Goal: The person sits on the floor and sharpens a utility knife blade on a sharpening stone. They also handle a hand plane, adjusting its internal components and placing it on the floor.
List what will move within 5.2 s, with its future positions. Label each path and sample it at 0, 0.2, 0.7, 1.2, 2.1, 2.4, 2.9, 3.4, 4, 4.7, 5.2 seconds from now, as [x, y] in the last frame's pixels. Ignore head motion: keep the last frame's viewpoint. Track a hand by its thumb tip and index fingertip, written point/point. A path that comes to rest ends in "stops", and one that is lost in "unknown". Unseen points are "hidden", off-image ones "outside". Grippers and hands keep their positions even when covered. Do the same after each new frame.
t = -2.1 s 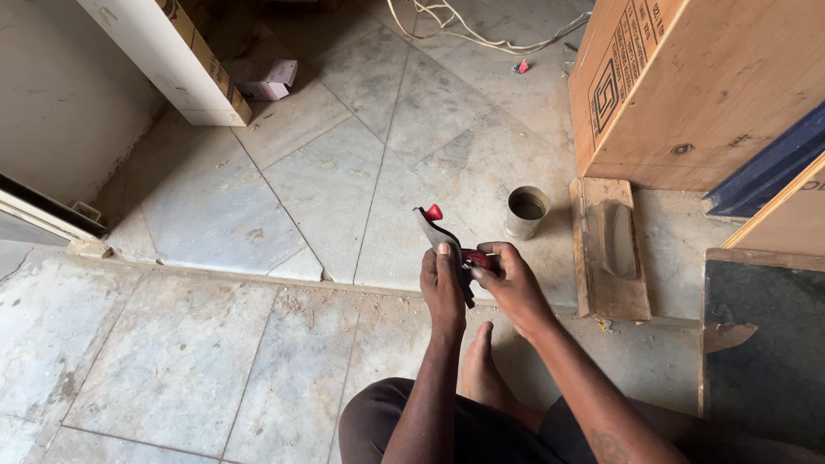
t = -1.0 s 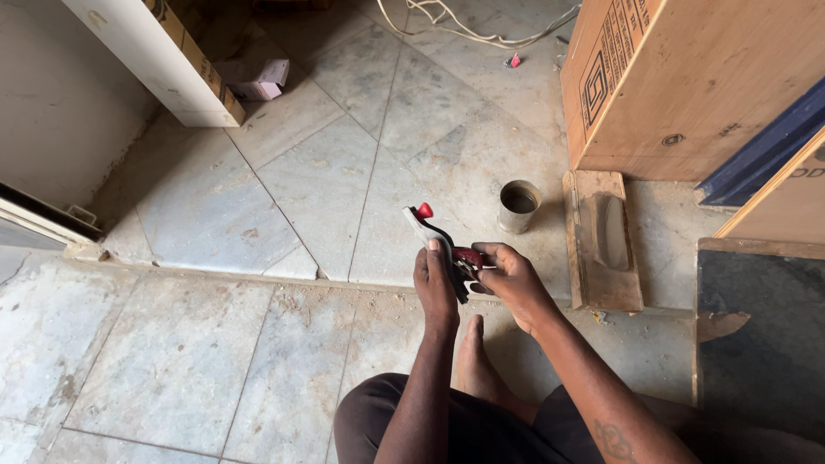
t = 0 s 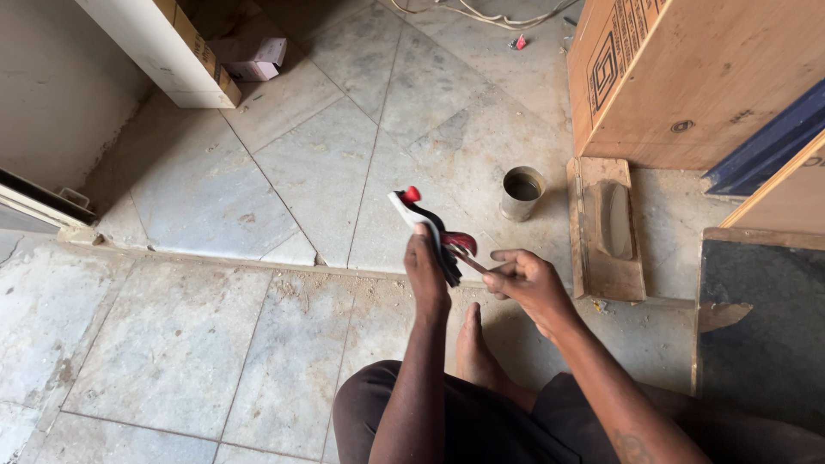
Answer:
black hand plane with red knob: [432, 235] [423, 228] [430, 215] [410, 220] stops
flat orange blade: [472, 263] [497, 278] [564, 293] [603, 297] [756, 250] [781, 220] outside outside [706, 212] [656, 176] [634, 181]
left hand: [417, 233]/[440, 241] [411, 216]/[427, 229] [440, 226]/[419, 223] [528, 379]/[521, 376] outside outside outside outside [656, 223]/[656, 193] [586, 138]/[603, 149] [536, 146]/[590, 149]
right hand: [487, 279]/[493, 260] [524, 293]/[519, 288] [590, 311]/[574, 308] [600, 320]/[594, 305] [773, 276]/[760, 258] [805, 252]/[819, 231] outside [801, 257]/outside [687, 237]/[754, 204] [658, 213]/[697, 172] [636, 210]/[668, 178]

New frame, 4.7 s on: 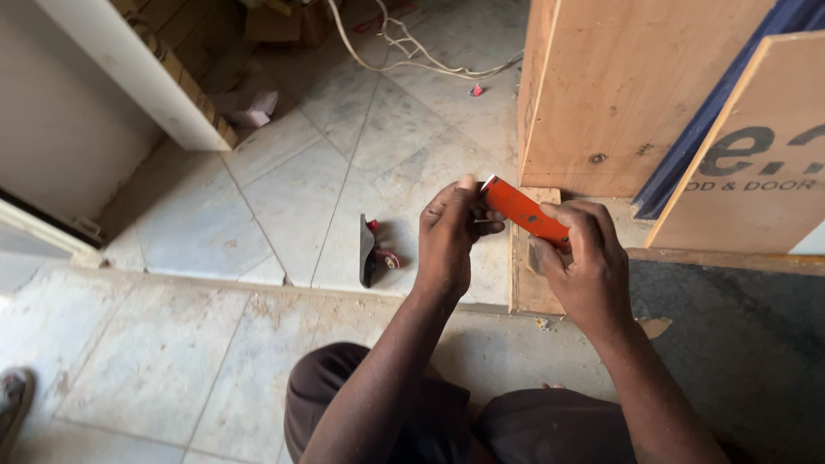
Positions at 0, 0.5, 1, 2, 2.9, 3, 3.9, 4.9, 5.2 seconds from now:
flat orange blade: [526, 211] [516, 216] [514, 225] [510, 235] [509, 228] [517, 232] [509, 242] [511, 237] [510, 233]
left hand: [468, 182]/[488, 190] [429, 190]/[477, 190] [466, 203]/[475, 204] [469, 210]/[470, 222] [479, 224]/[481, 199] [480, 224]/[482, 200] [472, 226]/[478, 220] [480, 237]/[486, 237] [485, 238]/[492, 236]
right hand: [535, 241]/[550, 207] [522, 240]/[538, 212] [519, 248]/[532, 217] [521, 259]/[534, 230] [516, 259]/[525, 231] [528, 244]/[516, 241] [540, 245]/[512, 244] [547, 241]/[531, 232] [541, 242]/[533, 230]

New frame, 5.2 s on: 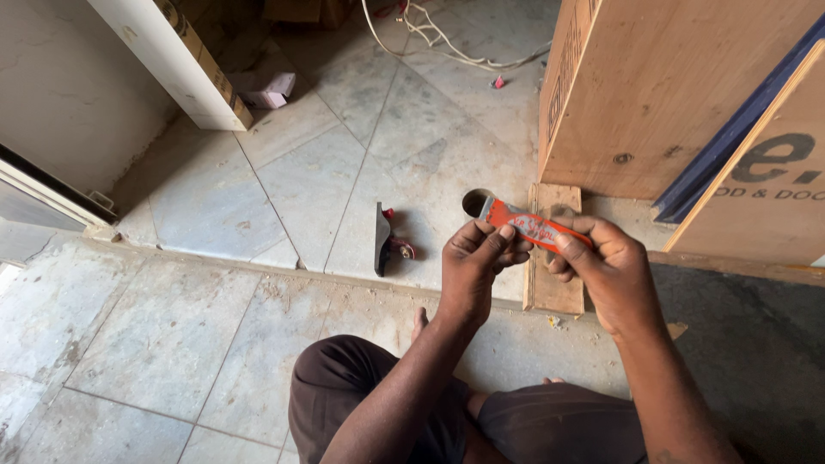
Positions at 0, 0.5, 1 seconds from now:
right hand: [564, 237]/[555, 225] [579, 225]/[566, 225] [655, 161]/[665, 157]

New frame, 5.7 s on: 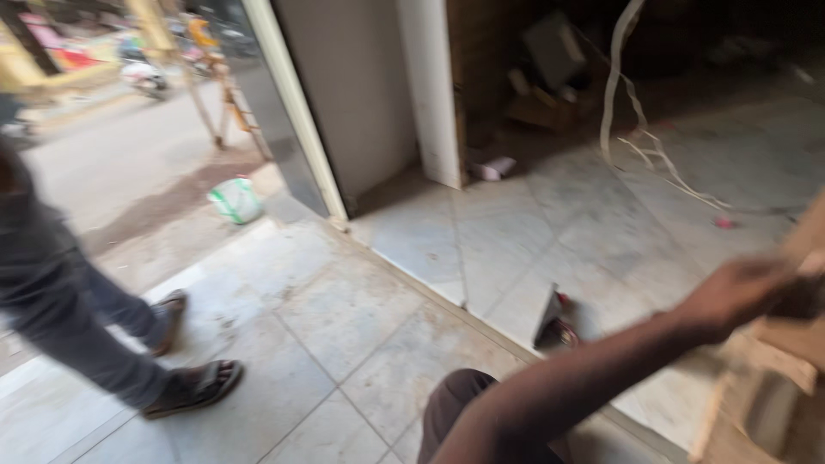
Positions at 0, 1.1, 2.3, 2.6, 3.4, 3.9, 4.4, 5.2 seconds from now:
small wooden board: hidden [799, 429] [787, 402] [784, 405] [791, 374] stops
left hand: [738, 224]/[766, 251] outside/[729, 420] [775, 439]/[774, 412] [781, 458]/[763, 400] [810, 382]/[821, 379] [805, 378]/outside [806, 370]/outside [791, 378]/[808, 388]
right hand: outside/[818, 365] outside outside outside outside outside/[824, 411] outside/[823, 423] outside/[811, 429]

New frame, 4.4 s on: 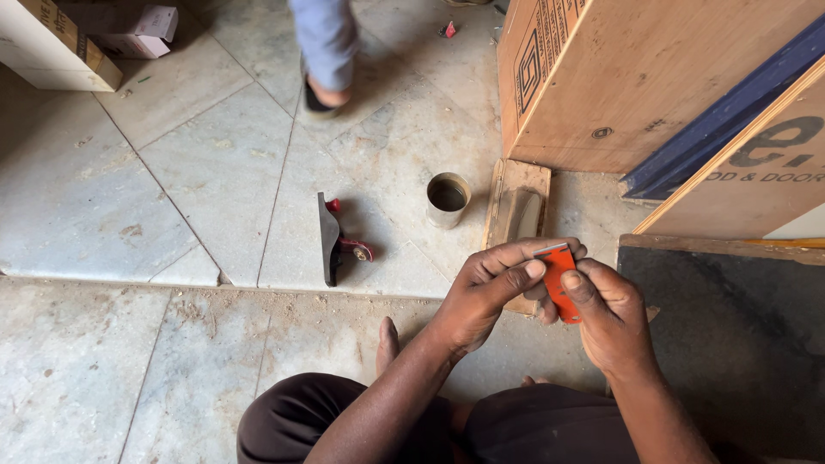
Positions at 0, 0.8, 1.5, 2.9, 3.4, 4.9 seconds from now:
flat orange blade: [561, 280] [555, 289] [552, 291] [569, 269] [530, 273] [571, 236]
left hand: [539, 265]/[570, 247] [527, 271]/[539, 268] [522, 267]/[536, 260] [536, 275]/[550, 247] [502, 244]/[507, 223] [505, 249]/[498, 232]
right hand: [571, 279]/[547, 275] [567, 281]/[541, 284] [573, 288]/[542, 288] [558, 282]/[584, 253] [523, 296]/[544, 249] [570, 257]/[570, 230]

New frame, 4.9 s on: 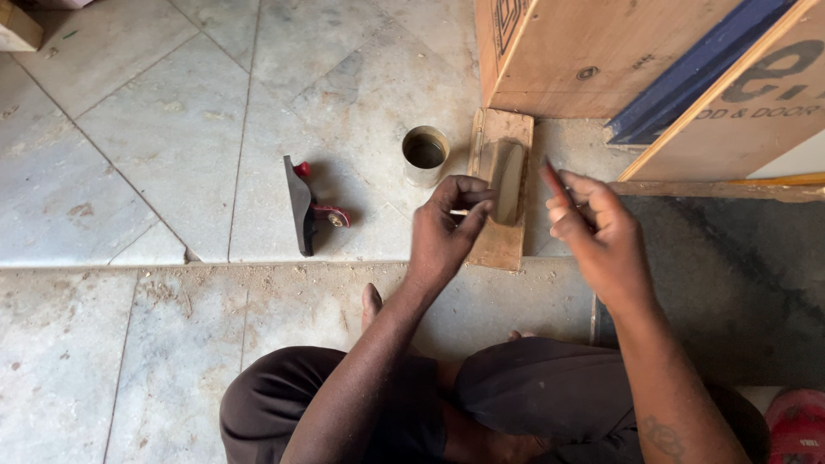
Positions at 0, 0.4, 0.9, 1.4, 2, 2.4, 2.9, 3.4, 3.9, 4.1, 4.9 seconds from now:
flat orange blade: [558, 188] [598, 199] [631, 193] [637, 195] [609, 202] [591, 201] [526, 203] [555, 217] [537, 211] [547, 208] [596, 196]
grey sharpening stone: [508, 182] [524, 182] [570, 179] [594, 194] [545, 203] [573, 195] [573, 195] [573, 195] [616, 178] [616, 179] [660, 177]
small wooden board: [498, 191] [498, 191] [498, 191] [498, 191] [498, 191] [498, 191] [498, 191] [526, 211] [531, 194] stops
left hand: [488, 206]/[481, 188] [525, 245]/[489, 191] [488, 201]/[498, 201] [483, 210]/[502, 209] [519, 232]/[478, 199] [496, 219]/[455, 184] [458, 220]/[435, 196] [522, 283]/[482, 220] [532, 277]/[504, 213] [536, 278]/[506, 216] [538, 283]/[512, 219]
right hand: [557, 210]/[558, 181] [613, 184]/[583, 179] [647, 181]/[615, 170] [645, 184]/[615, 171] [609, 193]/[590, 181] [583, 195]/[577, 183] [514, 214]/[531, 209] [547, 225]/[548, 241] [519, 219]/[560, 198] [529, 215]/[562, 212] [569, 201]/[597, 202]

